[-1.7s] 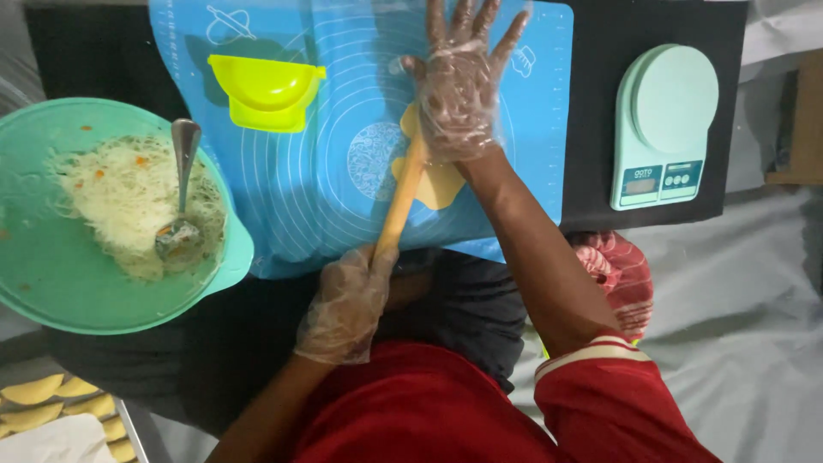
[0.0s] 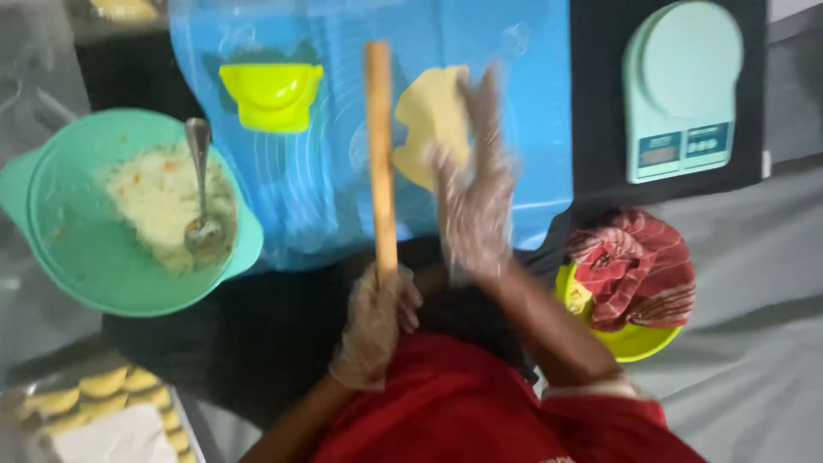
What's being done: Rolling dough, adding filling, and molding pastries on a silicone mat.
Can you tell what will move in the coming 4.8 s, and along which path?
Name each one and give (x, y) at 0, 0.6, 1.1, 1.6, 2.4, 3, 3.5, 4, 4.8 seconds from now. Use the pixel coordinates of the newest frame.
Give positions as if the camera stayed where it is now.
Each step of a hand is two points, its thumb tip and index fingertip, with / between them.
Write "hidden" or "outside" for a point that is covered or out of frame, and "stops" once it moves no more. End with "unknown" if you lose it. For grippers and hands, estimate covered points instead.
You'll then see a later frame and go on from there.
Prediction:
wooden rolling pin: (382, 174) (418, 231) (479, 156) (464, 191) (445, 201) (472, 215) (487, 209) (471, 202) (454, 186)
left hand: (390, 268)/(408, 275) (431, 280)/(429, 287) (461, 119)/(450, 67) (372, 122)/(399, 95) (427, 173)/(420, 112) (513, 158)/(529, 86) (543, 134)/(547, 72) (505, 135)/(472, 67) (436, 81)/(401, 26)
right hand: (449, 139)/(504, 70) (427, 246)/(409, 229) (464, 149)/(455, 123) (462, 191)/(446, 166) (459, 258)/(468, 215) (469, 257)/(469, 239) (488, 258)/(487, 234) (464, 243)/(456, 244) (445, 237)/(449, 245)

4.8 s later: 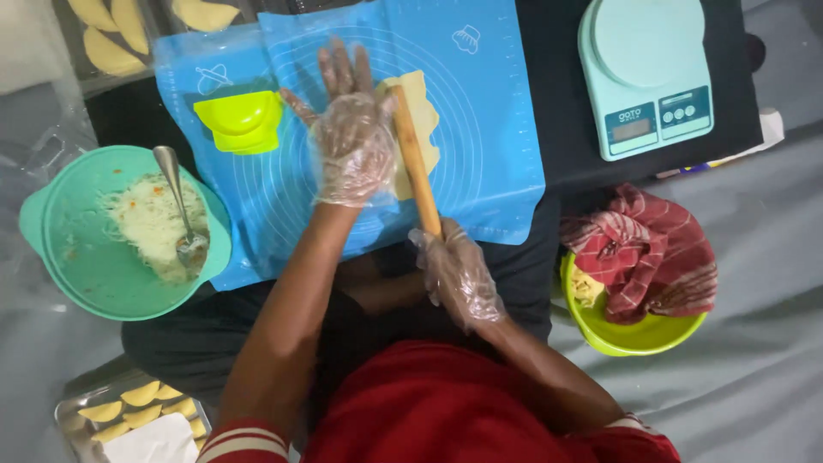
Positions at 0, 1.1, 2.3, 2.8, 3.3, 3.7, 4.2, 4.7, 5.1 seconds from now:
wooden rolling pin: (420, 183) (428, 171) (431, 159) (451, 166) (444, 170) (453, 175) (460, 188) (437, 194) (462, 190)
left hand: (391, 85)/(353, 40) (418, 71)/(382, 19) (395, 41)/outside (484, 73)/(468, 6) (425, 61)/(400, 7) (466, 106)/(451, 44) (500, 98)/(486, 40) (416, 97)/(384, 48) (489, 113)/(471, 51)
right hand: (416, 233)/(422, 240) (436, 226)/(439, 237) (441, 222)/(436, 209) (444, 214)/(446, 221) (452, 229)/(455, 239) (455, 231)/(456, 241) (451, 240)/(455, 255) (447, 248)/(434, 265) (448, 238)/(453, 245)

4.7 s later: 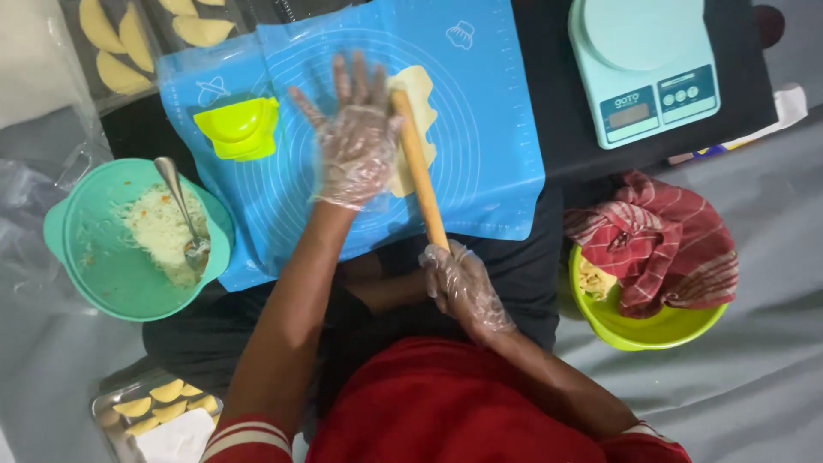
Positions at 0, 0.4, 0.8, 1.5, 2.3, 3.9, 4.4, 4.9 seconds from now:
wooden rolling pin: (424, 193) (449, 189) (442, 194) (444, 206) (437, 210) (461, 218) (457, 218) (446, 197)
left hand: (400, 99)/(366, 52) (470, 111)/(451, 49) (415, 62)/(384, 1) (467, 109)/(461, 52) (444, 124)/(432, 70) (456, 128)/(442, 56) (484, 158)/(463, 104) (420, 113)/(394, 67)
right hand: (435, 247)/(425, 264) (438, 237)/(444, 244) (452, 250)/(448, 254) (439, 262)/(439, 267) (441, 265)/(445, 291) (469, 273)/(459, 274) (448, 272)/(445, 262) (449, 241)/(458, 261)

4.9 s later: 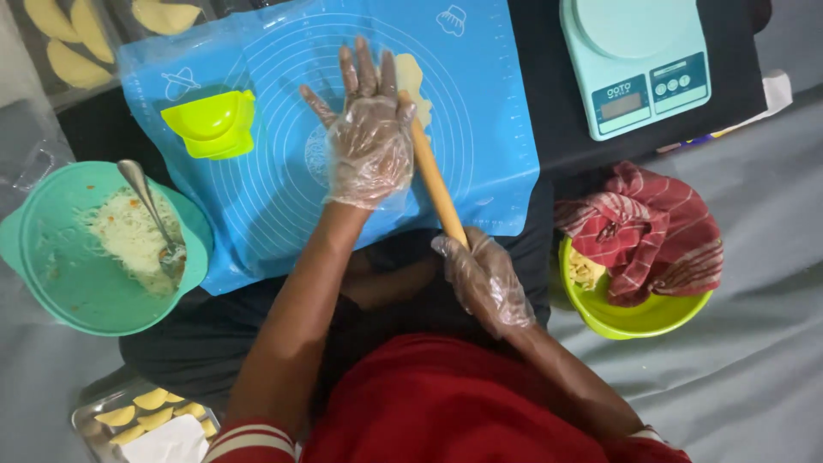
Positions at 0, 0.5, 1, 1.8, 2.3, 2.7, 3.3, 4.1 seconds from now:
wooden rolling pin: (438, 193) (473, 178) (434, 207) (435, 227) (448, 216) (456, 214) (467, 206) (434, 205)
left hand: (409, 103)/(380, 53) (501, 95)/(474, 20) (435, 126)/(425, 67) (404, 117)/(363, 66) (468, 126)/(453, 60) (459, 128)/(446, 65) (503, 110)/(499, 60) (455, 243)/(454, 231)
right hand: (443, 239)/(452, 260) (470, 226)/(468, 240) (438, 260)/(443, 276) (442, 273)/(441, 286) (453, 264)/(443, 276) (458, 264)/(456, 275) (457, 253)/(459, 255) (430, 253)/(439, 241)

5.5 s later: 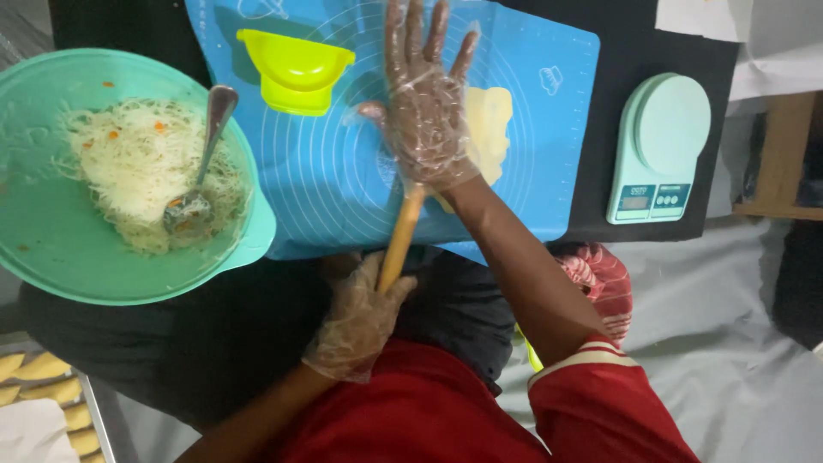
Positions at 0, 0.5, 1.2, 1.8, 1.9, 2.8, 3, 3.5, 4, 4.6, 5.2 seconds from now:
wooden rolling pin: (413, 202) (431, 202) (417, 195) (411, 183) (404, 184) (418, 179) (397, 179) (440, 192) (393, 177) (425, 210) (404, 212)
left hand: (409, 282)/(400, 266) (421, 273)/(421, 284) (407, 275)/(407, 277) (402, 251)/(409, 267) (401, 259)/(404, 265) (404, 254)/(409, 255) (398, 259)/(395, 249) (429, 264)/(428, 280) (389, 254)/(391, 265) (411, 270)/(418, 270) (400, 287)/(402, 298)
right hand: (342, 121)/(398, 4) (407, 113)/(434, 23) (423, 70)/(459, 1) (352, 76)/outside (331, 75)/outside (366, 60)/outside (329, 59)/outside (415, 82)/outside (356, 81)/outside (358, 131)/(409, 26) (490, 147)/(534, 85)

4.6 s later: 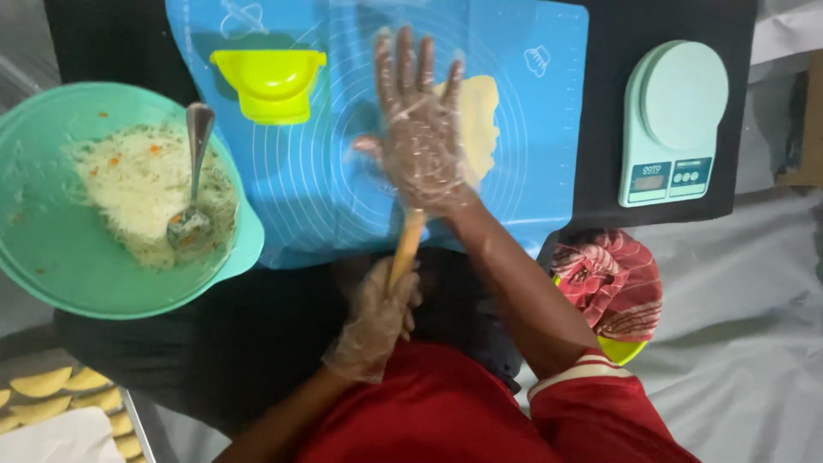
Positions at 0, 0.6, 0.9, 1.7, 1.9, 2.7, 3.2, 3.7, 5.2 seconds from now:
wooden rolling pin: (417, 212) (399, 216) (427, 218) (426, 231) (416, 219) (431, 218) (404, 217) (429, 224) (407, 213)
left hand: (410, 272)/(418, 272) (400, 290)/(403, 300) (415, 294)/(424, 302) (417, 301)/(416, 313) (410, 293)/(414, 307) (424, 299)/(427, 306) (406, 292)/(409, 289) (419, 298)/(422, 312) (407, 295)/(404, 286)
right hand: (337, 143)/(384, 33) (461, 147)/(498, 81) (402, 114)/(432, 55) (473, 67)/outside (408, 101)/(425, 34) (445, 74)/(495, 6) (329, 133)/(369, 25) (454, 63)/(494, 1) (316, 121)/(356, 12)

